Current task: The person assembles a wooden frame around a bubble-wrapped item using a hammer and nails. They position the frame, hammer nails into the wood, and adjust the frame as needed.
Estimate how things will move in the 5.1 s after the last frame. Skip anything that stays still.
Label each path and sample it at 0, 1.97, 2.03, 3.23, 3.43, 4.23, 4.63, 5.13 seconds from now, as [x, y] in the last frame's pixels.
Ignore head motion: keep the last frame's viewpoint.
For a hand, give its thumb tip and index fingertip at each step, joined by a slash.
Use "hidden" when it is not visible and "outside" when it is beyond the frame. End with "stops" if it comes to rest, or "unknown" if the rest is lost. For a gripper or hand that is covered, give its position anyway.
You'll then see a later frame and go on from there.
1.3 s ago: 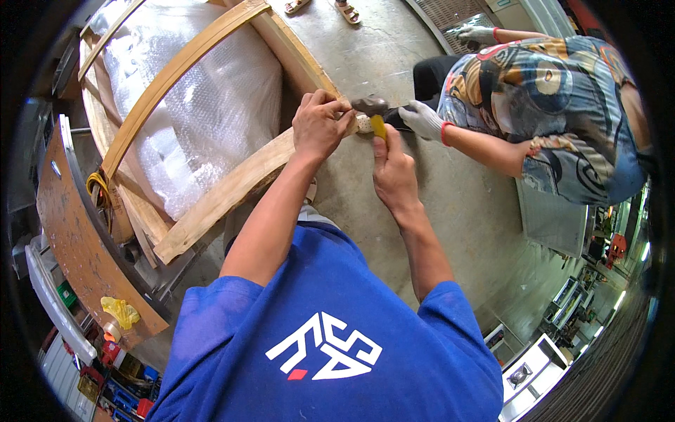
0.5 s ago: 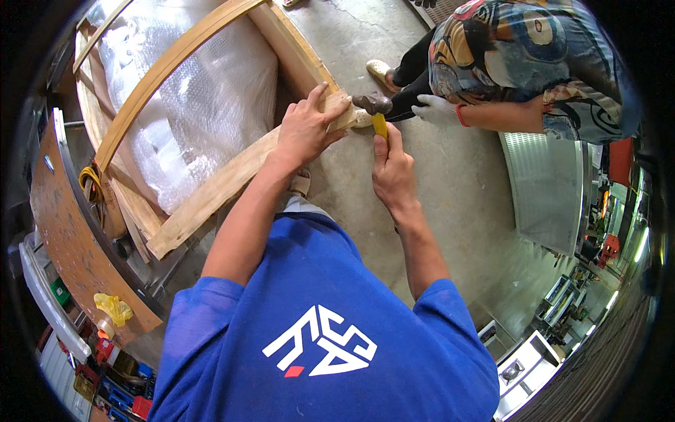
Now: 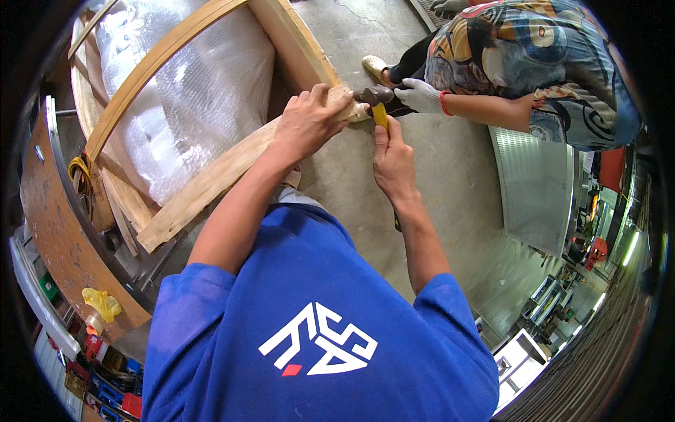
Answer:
yellow-handled hammer: [381, 119] [378, 124] [373, 122] [373, 157] [365, 194] [367, 150] [368, 142] [394, 147]
right hand: [381, 126]/[387, 113] [374, 128]/[381, 116] [368, 129]/[374, 118] [360, 163]/[361, 143] [347, 217]/[350, 199] [358, 185]/[365, 180] [364, 181]/[374, 175] [377, 180]/[387, 175]

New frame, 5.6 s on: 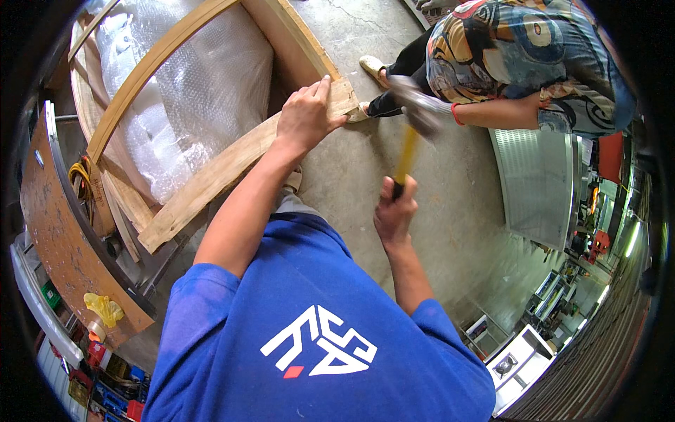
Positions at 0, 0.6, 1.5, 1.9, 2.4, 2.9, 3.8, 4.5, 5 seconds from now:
yellow-handled hammer: [406, 154] [386, 120] [373, 202] [337, 205] [297, 208] [300, 237] [326, 234] [376, 225] [357, 226]
left hand: [343, 118]/[325, 76] [344, 117]/[319, 69] [345, 118]/[319, 89] [104, 262]/[104, 260] [108, 306]/[107, 305] [119, 295]/[119, 296] [123, 208]/[123, 197] [318, 94]/[319, 88] [324, 93]/[326, 77]
right hand: [386, 178]/[394, 176] [383, 159]/[392, 159] [360, 230]/[360, 236] [335, 215]/[343, 218] [295, 225]/[314, 227] [294, 254]/[310, 261] [320, 248]/[321, 256] [365, 233]/[359, 241] [347, 234]/[340, 243]

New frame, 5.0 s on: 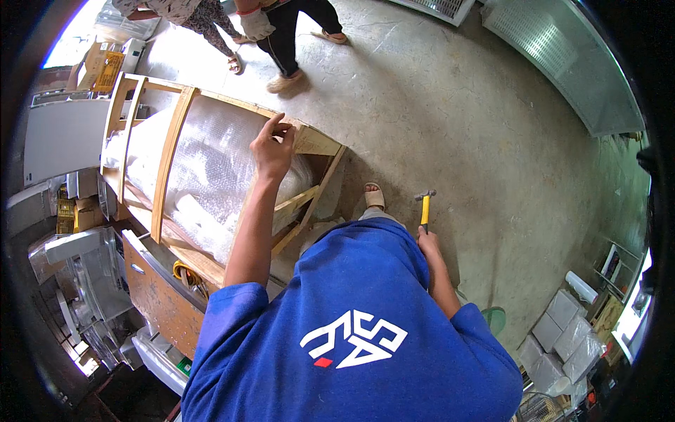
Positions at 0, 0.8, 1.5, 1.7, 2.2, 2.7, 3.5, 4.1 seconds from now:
yellow-handled hammer: [425, 212] [420, 164] [342, 132] [340, 127] [339, 132] [344, 128] [342, 123] [343, 120]
left hand: [291, 127]/[284, 116] [296, 127]/[290, 120] [303, 126]/[301, 122] [307, 124]/[302, 122] [311, 121]/[303, 120] [311, 118]/[304, 119] [310, 138]/[310, 111] [310, 140]/[307, 111]
right hand: [419, 225]/[417, 236] [420, 191]/[422, 202] [360, 167]/[365, 168] [360, 166]/[367, 161] [364, 167]/[373, 156] [367, 164]/[376, 152] [365, 157]/[373, 148] [366, 157]/[375, 146]

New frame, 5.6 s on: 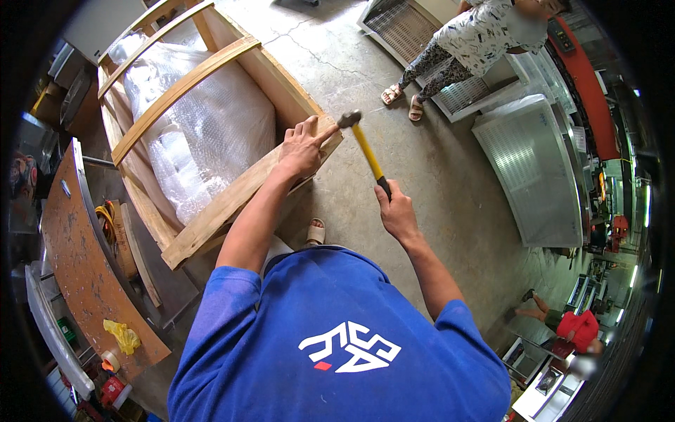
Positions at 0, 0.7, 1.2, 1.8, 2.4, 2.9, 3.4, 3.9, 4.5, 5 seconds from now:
yellow-handled hammer: [367, 152] [431, 91] [525, 80] [541, 94] [469, 104] [388, 242] [374, 264] [370, 266] [364, 261] [302, 270]
left hand: [323, 150]/[337, 127] [324, 153]/[301, 118] [324, 163]/[299, 125] [299, 169]/[280, 139] [294, 164]/[284, 147] [293, 169]/[277, 153] [304, 164]/[279, 147] [307, 159]/[283, 139] [204, 262]/[184, 250] [127, 338]/[128, 337]
right hand: [378, 184]/[385, 185] [419, 142]/[423, 143] [485, 116]/[478, 129] [467, 117]/[457, 132] [418, 143]/[419, 150] [382, 264]/[383, 275] [368, 280]/[366, 290] [364, 280]/[362, 290] [363, 263]/[366, 275] [303, 275]/[311, 288]

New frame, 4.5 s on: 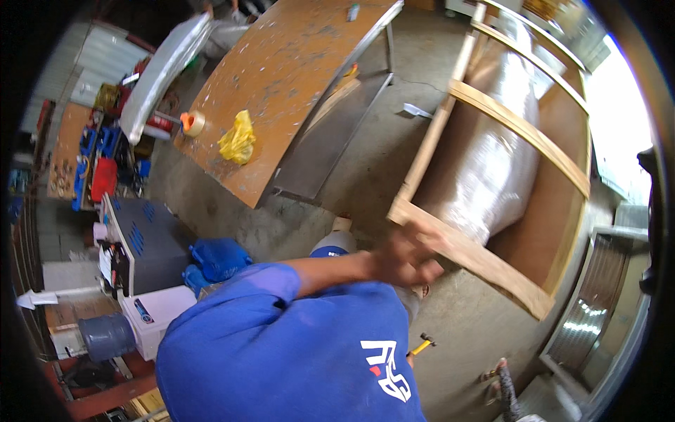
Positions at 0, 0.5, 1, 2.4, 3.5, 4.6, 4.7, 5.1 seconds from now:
yellow-handled hammer: [420, 348] [401, 306] [386, 293] [366, 314] [414, 249] [410, 242] stops
left hand: [438, 266]/[448, 245] [239, 140]/[239, 140] [246, 147]/[244, 147] [400, 210]/[404, 209] [418, 215]/[421, 210] [413, 208]/[416, 204] stops
right hand: [417, 348]/[408, 355] [397, 309]/[388, 320] [372, 297]/[361, 302] [336, 312]/[325, 309] [389, 273]/[392, 281] [380, 267]/[389, 273] [380, 269]/[388, 276] [380, 272]/[387, 280]

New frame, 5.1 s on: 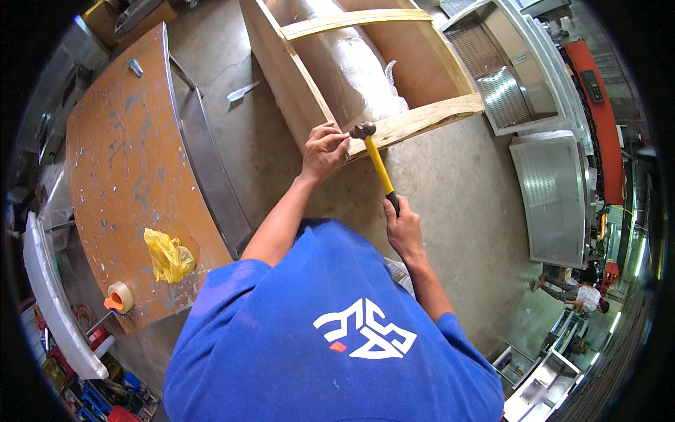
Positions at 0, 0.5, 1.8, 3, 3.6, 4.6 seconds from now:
yellow-handled hammer: [379, 166] [392, 158] [377, 171] [378, 160] [382, 158] [375, 165]
left hand: [346, 141]/[345, 137] [348, 140]/[346, 137] [349, 141]/[340, 126] [351, 142]/[307, 121] [352, 141]/[337, 142] [367, 168]/[332, 138]

